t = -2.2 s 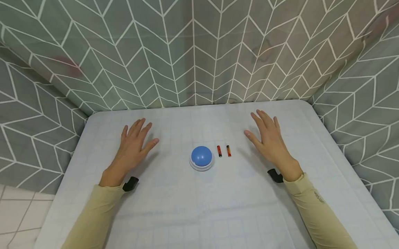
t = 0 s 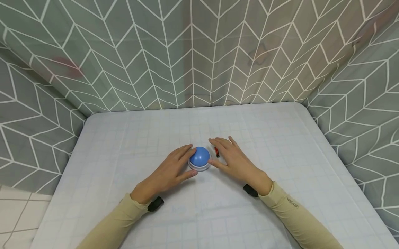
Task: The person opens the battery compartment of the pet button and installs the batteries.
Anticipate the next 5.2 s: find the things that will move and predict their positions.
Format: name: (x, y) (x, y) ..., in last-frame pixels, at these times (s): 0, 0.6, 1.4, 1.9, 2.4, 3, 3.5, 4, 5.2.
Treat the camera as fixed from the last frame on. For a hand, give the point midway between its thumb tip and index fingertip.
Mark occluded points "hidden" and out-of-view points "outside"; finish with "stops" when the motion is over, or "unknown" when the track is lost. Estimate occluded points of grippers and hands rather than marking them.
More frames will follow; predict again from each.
blue and white round pet button: (199, 158) (199, 158) (200, 159) (200, 160) (201, 161) (199, 164) (198, 163) (197, 163) (199, 167)
right hand: (208, 152) (202, 156) (198, 159) (199, 160) (200, 161) (197, 163) (197, 161) stops

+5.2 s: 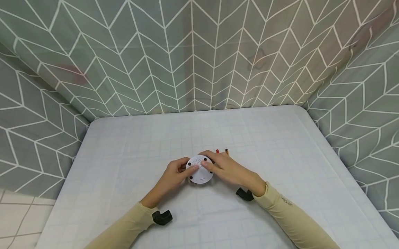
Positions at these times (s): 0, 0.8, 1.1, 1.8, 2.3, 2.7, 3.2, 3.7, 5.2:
right hand: (198, 161) (196, 166) (195, 167) (196, 173) (196, 173) (196, 175) stops

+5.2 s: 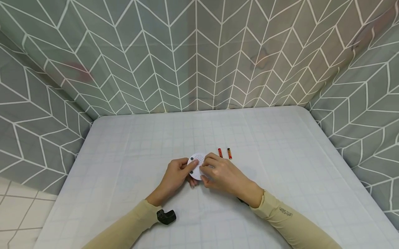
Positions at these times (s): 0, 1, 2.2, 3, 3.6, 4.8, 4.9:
white battery cover: (200, 172) (200, 172) (202, 174) (210, 166) (215, 159) (227, 144) (228, 143)
right hand: (201, 174) (200, 175) (202, 178) (209, 169) (213, 162) (227, 146) (227, 145)

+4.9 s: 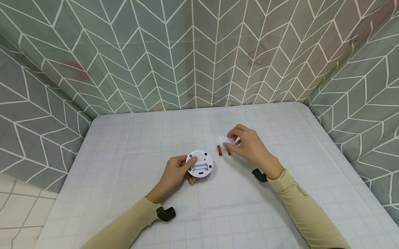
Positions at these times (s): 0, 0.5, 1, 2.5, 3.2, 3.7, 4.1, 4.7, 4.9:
white battery cover: (226, 140) (232, 138) (234, 137) (237, 144) stops
red and black battery: (229, 151) (229, 151) (229, 151) (229, 151) (229, 149) (228, 148) (227, 145) (221, 150) (218, 153)
right hand: (226, 142) (230, 139) (234, 140) (230, 146) (226, 152) (228, 150) (225, 146) (218, 151) (217, 154)

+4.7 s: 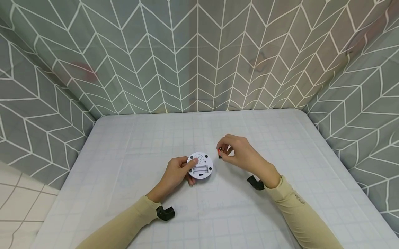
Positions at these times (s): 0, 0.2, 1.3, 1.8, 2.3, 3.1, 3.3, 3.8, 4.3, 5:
red and black battery: (221, 150) (219, 153) (210, 163) (208, 167) (206, 167) (206, 167) (206, 166) (205, 168) (202, 169) (200, 169)
right hand: (219, 153) (217, 155) (209, 166) (207, 170) (205, 171) stops

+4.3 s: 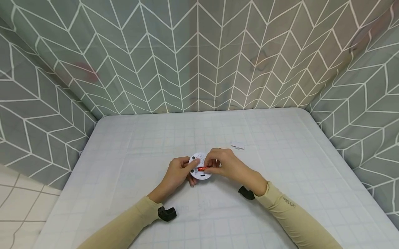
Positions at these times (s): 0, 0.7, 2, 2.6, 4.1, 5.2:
right hand: (204, 171) (204, 171) (205, 171) (205, 171) (208, 163) (215, 150)

